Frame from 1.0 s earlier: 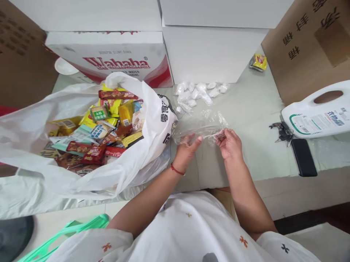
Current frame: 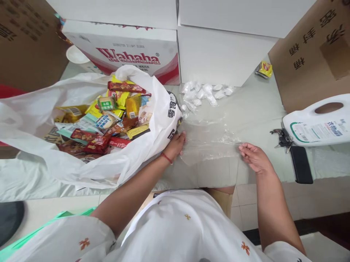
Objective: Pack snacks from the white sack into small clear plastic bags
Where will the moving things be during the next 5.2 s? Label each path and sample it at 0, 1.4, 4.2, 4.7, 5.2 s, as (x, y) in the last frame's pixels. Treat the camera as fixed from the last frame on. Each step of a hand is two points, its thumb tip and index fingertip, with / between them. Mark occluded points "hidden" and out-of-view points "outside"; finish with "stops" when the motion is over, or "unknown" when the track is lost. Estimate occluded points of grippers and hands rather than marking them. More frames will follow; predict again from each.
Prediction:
clear plastic bag: (211, 144) (222, 134) hidden hidden hidden
red snack packets: (97, 143) (97, 143) (91, 164) (95, 144) (218, 129)
left hand: (186, 131)/(187, 140) (211, 119)/(211, 123) unknown
right hand: (238, 147)/(240, 149) (211, 138)/(211, 127) (104, 160)/(99, 157) (101, 139)/(98, 137) (203, 129)/(213, 129)

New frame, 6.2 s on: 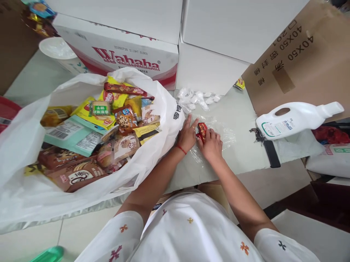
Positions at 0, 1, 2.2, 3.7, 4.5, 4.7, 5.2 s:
clear plastic bag: (213, 138) (214, 136) (218, 134) (212, 140) (205, 137) stops
red snack packets: (202, 132) (210, 138) (213, 136) (211, 139) (209, 137) stops
left hand: (193, 131)/(198, 119) (192, 130)/(193, 132) (205, 125)/(199, 123) (206, 148)/(213, 144) (207, 148)/(211, 145) (205, 148)/(207, 145) (196, 135)/(194, 139)
right hand: (200, 138)/(208, 129) (229, 141)/(228, 143) (204, 149)/(204, 136) (239, 133)/(236, 131) (218, 135)/(216, 136) (208, 137)/(207, 135) (208, 141)/(206, 136)

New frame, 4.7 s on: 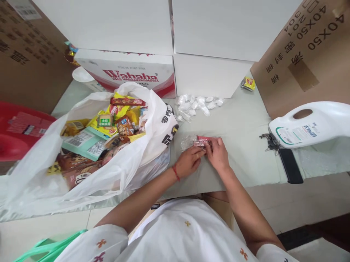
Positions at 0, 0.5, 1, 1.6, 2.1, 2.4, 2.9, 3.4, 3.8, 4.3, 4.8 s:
clear plastic bag: (202, 143) (203, 142) (216, 141) (219, 143) (208, 143) (204, 147) (228, 140) hidden hidden hidden hidden
red snack packets: (206, 143) (206, 142) (216, 141) (219, 143) (208, 143) (204, 147) (228, 139) hidden hidden hidden hidden
clear plastic bag: (203, 107) (203, 107) (203, 107) (203, 107) (203, 107) (203, 107) (203, 107) (203, 107) (204, 108) (206, 136) (214, 154)
left hand: (202, 156)/(205, 152) (192, 142)/(190, 146) (213, 150)/(214, 148) (216, 136)/(216, 137) (203, 132)/(202, 137) (201, 133)/(206, 139) (201, 138)/(208, 141) (186, 153)/(190, 153) (186, 153)/(188, 156) (198, 140)/(194, 145) (191, 155)/(187, 162)
right hand: (206, 143)/(206, 141) (207, 148)/(205, 142) (213, 157)/(207, 146) (227, 141)/(220, 136) (210, 144)/(209, 145) (208, 146)/(204, 147) (227, 144)/(229, 145) (242, 91)/(238, 95) (205, 113)/(206, 114) (216, 149)/(218, 151) (233, 140)/(235, 143)

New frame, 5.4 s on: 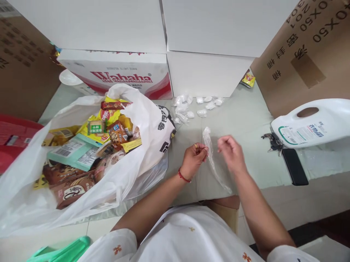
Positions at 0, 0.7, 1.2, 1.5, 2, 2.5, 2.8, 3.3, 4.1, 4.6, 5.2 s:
clear plastic bag: (211, 156) (207, 152) (209, 159) (209, 145) (212, 143) (213, 150) (220, 138) (233, 141) (219, 144) (207, 140) (199, 139)
left hand: (211, 147)/(207, 151) (203, 151)/(198, 153) (207, 143)/(203, 148) (206, 145)/(203, 149) (201, 144)/(196, 147) (205, 138)/(203, 148) (200, 136)/(201, 144) (198, 133)/(201, 141) (204, 143)/(202, 149) (196, 143)/(197, 149) (191, 141)/(193, 146)
right hand: (217, 139)/(218, 142) (210, 148)/(211, 153) (210, 152)/(210, 154) (213, 148)/(213, 150) (226, 140)/(226, 144) (217, 143)/(217, 147) (230, 143)/(228, 147) (246, 139)/(246, 144) (234, 141)/(233, 146) (214, 144)/(214, 148) (219, 143)/(212, 151)

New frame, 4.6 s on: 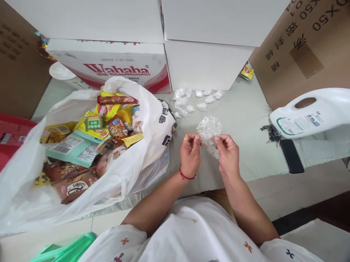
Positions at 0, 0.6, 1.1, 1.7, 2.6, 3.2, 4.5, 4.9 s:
clear plastic bag: (209, 132) (201, 131) (206, 130) (205, 139) (202, 143) (212, 145) (218, 156) (218, 155)
left hand: (199, 135)/(199, 141) (194, 133)/(195, 139) (188, 131)/(193, 137) (207, 140)/(203, 141) (200, 143)/(197, 146) (196, 139)/(198, 144) (196, 147)/(194, 154) (210, 143)/(205, 151)
right hand: (216, 136)/(216, 140) (221, 135)/(214, 144) (215, 138)/(218, 143) (220, 135)/(215, 140) (213, 141)/(212, 146) (223, 139)/(225, 142) (227, 147)/(227, 152) (223, 153)/(223, 154)

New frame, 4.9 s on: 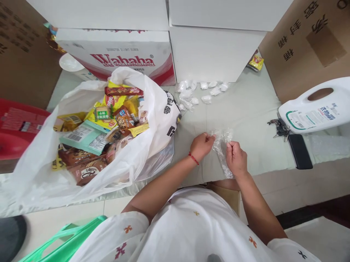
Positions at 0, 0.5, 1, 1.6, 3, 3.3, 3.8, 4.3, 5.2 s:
clear plastic bag: (222, 148) (224, 140) (226, 133) (222, 139) (216, 132) (219, 138) (217, 133) (217, 142) (218, 145)
left hand: (215, 135)/(209, 143) (206, 131)/(202, 136) (200, 123)/(207, 133) (216, 139)/(212, 149) (218, 137)/(216, 139) (216, 140)/(209, 148) (217, 142)/(213, 149) (216, 147)/(209, 154) (209, 141)/(205, 154)
right hand: (228, 145)/(227, 147) (246, 145)/(243, 149) (249, 135)/(247, 140) (245, 133)/(244, 137) (229, 132)/(231, 139) (238, 132)/(239, 137) (222, 144)/(222, 154) (245, 139)/(225, 147) (238, 141)/(234, 148)

